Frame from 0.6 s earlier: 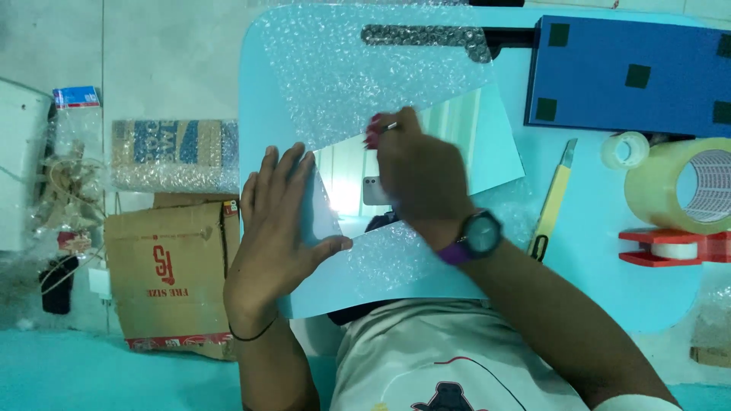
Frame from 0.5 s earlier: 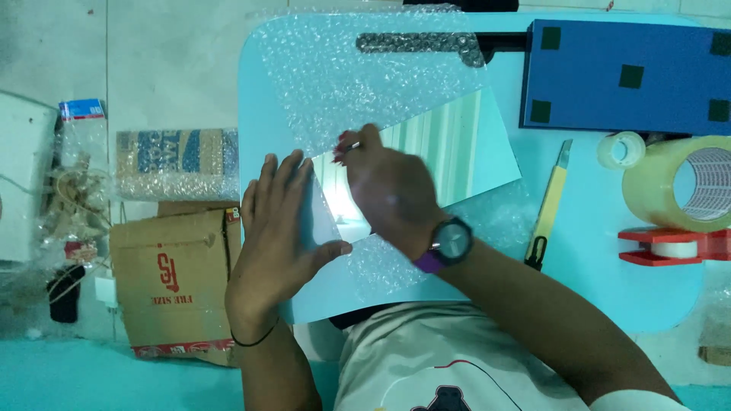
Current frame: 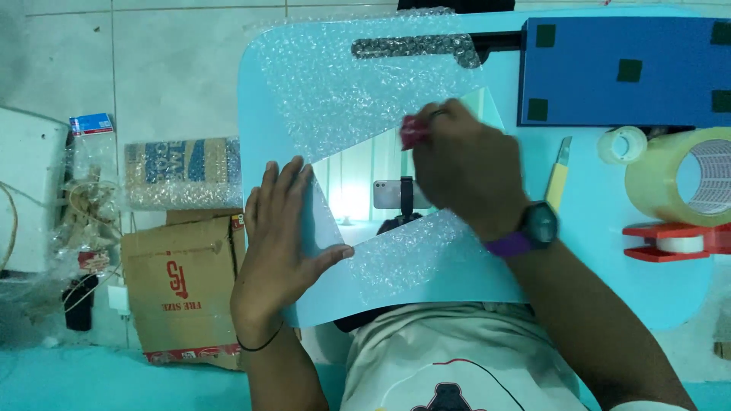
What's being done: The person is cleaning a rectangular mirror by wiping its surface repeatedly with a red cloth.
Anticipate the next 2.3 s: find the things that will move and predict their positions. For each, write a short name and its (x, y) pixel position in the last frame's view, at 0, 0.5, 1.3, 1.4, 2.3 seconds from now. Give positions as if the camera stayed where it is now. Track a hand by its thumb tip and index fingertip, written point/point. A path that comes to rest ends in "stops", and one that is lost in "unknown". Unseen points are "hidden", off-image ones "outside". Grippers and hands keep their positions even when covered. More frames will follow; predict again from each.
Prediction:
red cloth: (412, 131) (492, 117) (374, 196) (353, 205) (347, 210)
left hand: (354, 248)/(308, 166) (354, 247)/(310, 167) (349, 263)/(308, 170) (326, 239)/(303, 155) (272, 57)/(251, 26)
right hand: (415, 131)/(420, 130) (497, 115)/(511, 107) (397, 202)/(391, 207) (374, 212)/(370, 215) (358, 210)/(353, 208)

